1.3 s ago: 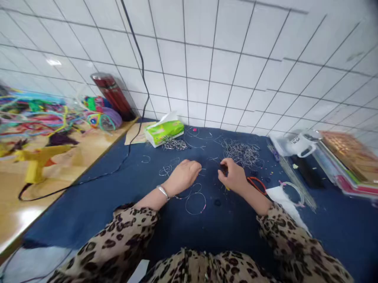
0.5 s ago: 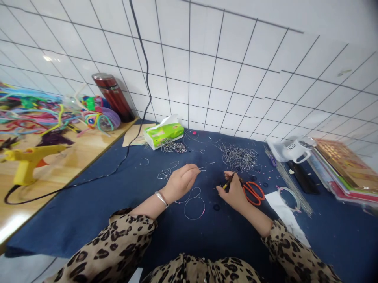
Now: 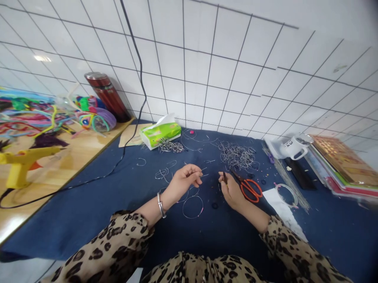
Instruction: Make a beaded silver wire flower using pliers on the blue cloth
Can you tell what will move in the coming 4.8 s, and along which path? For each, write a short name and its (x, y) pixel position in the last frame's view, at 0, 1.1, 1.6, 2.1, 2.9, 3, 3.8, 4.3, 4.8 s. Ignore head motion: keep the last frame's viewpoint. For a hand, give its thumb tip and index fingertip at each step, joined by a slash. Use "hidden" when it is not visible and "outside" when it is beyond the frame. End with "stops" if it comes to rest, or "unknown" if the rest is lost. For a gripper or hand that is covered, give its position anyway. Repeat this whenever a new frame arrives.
yellow-handled pliers: (224, 180) (216, 169) (203, 159) (215, 167) (232, 168) (227, 169) (216, 177) (217, 175) (219, 175)
small curved silver wire: hidden hidden (169, 166) (184, 165) (222, 166) (217, 168) (204, 168) (206, 164) (211, 162)
left hand: (200, 172)/(201, 173) (192, 177)/(193, 178) (163, 177)/(164, 180) (181, 168)/(180, 169) (221, 167)/(219, 171) (217, 169)/(215, 172) (206, 162)/(203, 166) (208, 158)/(204, 164) (210, 158)/(208, 164)
right hand: (223, 183)/(220, 174) (209, 173)/(210, 176) (198, 164)/(199, 165) (211, 174)/(209, 174) (226, 173)/(225, 175) (222, 175)/(222, 176) (216, 181)/(219, 177) (218, 179)/(220, 176) (220, 177)/(221, 175)

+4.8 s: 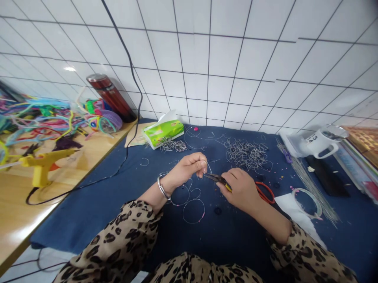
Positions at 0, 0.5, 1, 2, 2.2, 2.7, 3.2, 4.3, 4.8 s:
yellow-handled pliers: (220, 180) (221, 177) (222, 178) (223, 176) stops
right hand: (221, 183)/(223, 179) (222, 181)/(224, 177) (224, 181)/(226, 178) (226, 179)/(231, 179) (225, 179)/(230, 179) (226, 179)/(230, 179) (226, 179)/(230, 180) (227, 177)/(231, 178) (232, 175)/(230, 173)

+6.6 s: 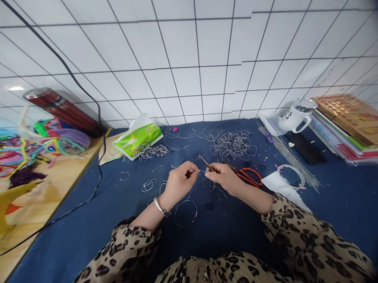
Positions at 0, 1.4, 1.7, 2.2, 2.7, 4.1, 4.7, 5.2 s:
yellow-handled pliers: (210, 167) (207, 169) (206, 170) (205, 170) (204, 171) (203, 177) (204, 176) (206, 175)
small curved silver wire: (201, 171) (192, 161) (192, 161) (191, 162) (192, 162) (193, 164) stops
left hand: (197, 171)/(197, 172) (188, 164)/(190, 163) (189, 166)/(191, 164) (188, 168)/(190, 167) (188, 168)/(190, 168) (188, 169)/(191, 172) (188, 169)/(190, 169) (188, 170)/(190, 168)
right hand: (207, 174)/(207, 176) (205, 174)/(209, 178) (204, 175)/(207, 180) (203, 177)/(207, 182) (202, 176)/(204, 183) (199, 181)/(202, 190) (200, 181)/(204, 188) (202, 179)/(208, 185)

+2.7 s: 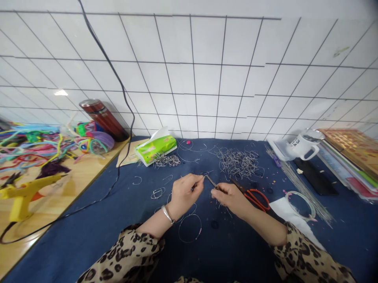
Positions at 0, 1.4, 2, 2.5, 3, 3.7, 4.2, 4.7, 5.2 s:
small curved silver wire: (205, 175) (205, 178) (205, 178) (204, 178) (204, 179) (202, 185) hidden hidden hidden
left hand: (201, 181)/(203, 181) (201, 182)/(203, 185) (200, 182)/(202, 182) (201, 182)/(202, 181) (200, 183)/(202, 180) (200, 187)/(203, 187) (199, 194)/(204, 189) (175, 202)/(175, 200) (174, 200)/(175, 201)

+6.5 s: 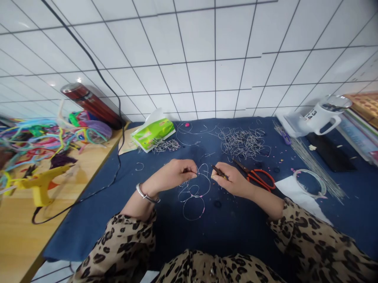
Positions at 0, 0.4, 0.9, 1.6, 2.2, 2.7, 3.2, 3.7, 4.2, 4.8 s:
yellow-handled pliers: (219, 172) (221, 167) (225, 165) (227, 163) (218, 166) (219, 167) (229, 161) (220, 165) stops
silver wire loop with pink bead: (200, 186) (198, 183) (211, 180) (211, 179) (203, 171) (204, 183) (202, 171) (207, 172) (208, 175) (207, 175)
left hand: (194, 174)/(195, 176) (200, 178)/(206, 174) (208, 179)/(211, 176) (208, 169)/(209, 170) (200, 164)/(202, 165) (201, 173)/(205, 175) (199, 165)/(201, 166) (202, 165)/(205, 167) (203, 167)/(207, 169) (203, 168)/(207, 170)
right hand: (215, 176)/(216, 180) (216, 175)/(216, 178) (219, 171)/(218, 173) (220, 167)/(219, 169) (226, 167)/(223, 166) (224, 169)/(221, 166) (230, 162)/(227, 159) (225, 167)/(224, 164) (226, 166)/(223, 160) (226, 166)/(221, 161)

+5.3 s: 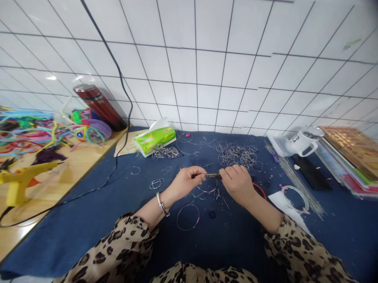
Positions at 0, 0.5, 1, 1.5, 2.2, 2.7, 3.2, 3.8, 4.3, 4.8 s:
silver wire loop with pink bead: (207, 184) (207, 184) (207, 185) (208, 185) (208, 186) (209, 185) (209, 185) (206, 184) (196, 185) (198, 187)
left hand: (204, 177)/(207, 178) (204, 177)/(207, 177) (204, 177)/(207, 177) (205, 177)/(207, 178) (206, 176)/(207, 178) (206, 176)/(207, 177) (206, 176)/(207, 178) (204, 175)/(205, 175) (192, 177)/(193, 178) (194, 180)/(195, 180)
right hand: (224, 176)/(221, 172) (225, 175)/(222, 171) (224, 177)/(221, 172) (224, 176)/(222, 172) (224, 176)/(222, 171) (225, 176)/(222, 171) (224, 176)/(222, 173) (221, 180)/(219, 176) (216, 181)/(215, 177) (219, 180)/(215, 174)

